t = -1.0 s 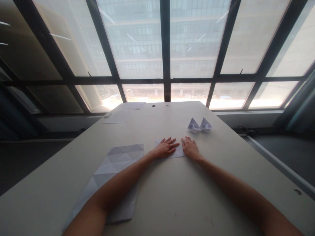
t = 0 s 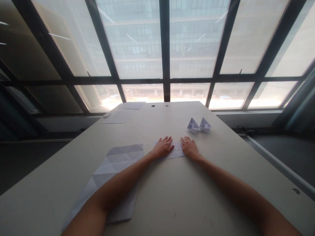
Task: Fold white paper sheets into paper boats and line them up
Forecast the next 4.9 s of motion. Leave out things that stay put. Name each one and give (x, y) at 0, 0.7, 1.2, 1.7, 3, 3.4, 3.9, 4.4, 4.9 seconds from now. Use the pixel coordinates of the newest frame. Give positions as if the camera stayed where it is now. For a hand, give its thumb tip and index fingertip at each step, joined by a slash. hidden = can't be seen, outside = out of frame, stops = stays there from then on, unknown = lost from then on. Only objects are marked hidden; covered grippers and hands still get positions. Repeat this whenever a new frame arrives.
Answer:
right hand: (183, 144)/(181, 138) (176, 148)/(174, 140) (177, 145)/(176, 144) (178, 144)/(177, 143) (184, 142)/(181, 140) (176, 148)/(174, 141) (174, 148)/(178, 140) (183, 145)/(180, 139) (181, 145)/(176, 141)

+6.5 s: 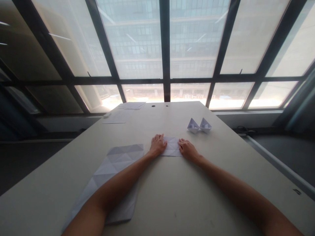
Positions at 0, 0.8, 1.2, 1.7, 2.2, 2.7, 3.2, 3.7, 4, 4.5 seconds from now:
left hand: (166, 141)/(164, 135) (170, 142)/(174, 134) (172, 148)/(178, 146) (175, 149)/(179, 147) (174, 148)/(177, 147) (175, 148)/(177, 145) (174, 148)/(177, 144) (175, 149)/(179, 142) (176, 148)/(173, 139) (170, 144)/(169, 138)
right hand: (180, 147)/(177, 143) (179, 147)/(176, 143) (179, 147)/(176, 142) (179, 146)/(176, 142) (179, 147)/(176, 143) (178, 148)/(176, 150) (181, 144)/(180, 141) (178, 146)/(176, 141) stops

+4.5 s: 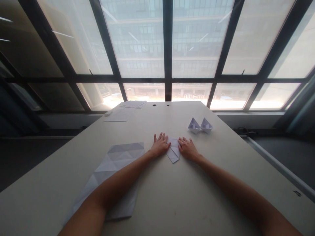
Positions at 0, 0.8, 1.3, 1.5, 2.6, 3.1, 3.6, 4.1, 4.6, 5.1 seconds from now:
left hand: (170, 143)/(169, 137) (175, 147)/(178, 142) (176, 149)/(179, 142) (177, 149)/(178, 142) (171, 142)/(164, 134) (176, 149)/(177, 141) (175, 148)/(176, 140) (176, 149)/(177, 142) (178, 153)/(179, 143) (174, 150)/(178, 143)

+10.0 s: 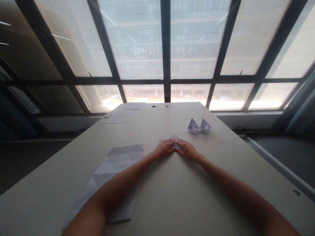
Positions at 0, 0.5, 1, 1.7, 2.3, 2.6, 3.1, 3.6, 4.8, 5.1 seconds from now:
left hand: (175, 149)/(177, 141) (176, 149)/(177, 143) (172, 143)/(174, 145) (173, 147)/(177, 142) (176, 151)/(177, 141) (176, 150)/(178, 141) (176, 149)/(176, 141) (176, 149)/(178, 141) (173, 146)/(171, 138) (174, 147)/(175, 140)
right hand: (175, 149)/(174, 142) (175, 148)/(175, 144) (181, 144)/(178, 144) (183, 147)/(178, 142) (172, 152)/(173, 142) (172, 151)/(174, 142) (176, 149)/(187, 142) (175, 149)/(176, 142) (177, 149)/(177, 141) (175, 149)/(174, 142)

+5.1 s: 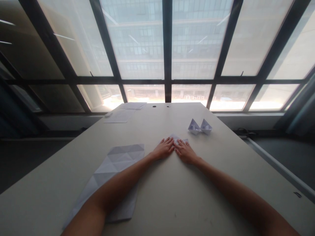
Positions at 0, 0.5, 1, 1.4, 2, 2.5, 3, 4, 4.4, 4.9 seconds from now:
right hand: (176, 150)/(174, 142) (177, 148)/(179, 141) (175, 149)/(174, 142) (174, 149)/(174, 141) (177, 147)/(180, 140) (174, 151)/(172, 142) (179, 145)/(181, 140) (180, 145)/(180, 144) (179, 145)/(183, 142) (180, 145)/(185, 142)

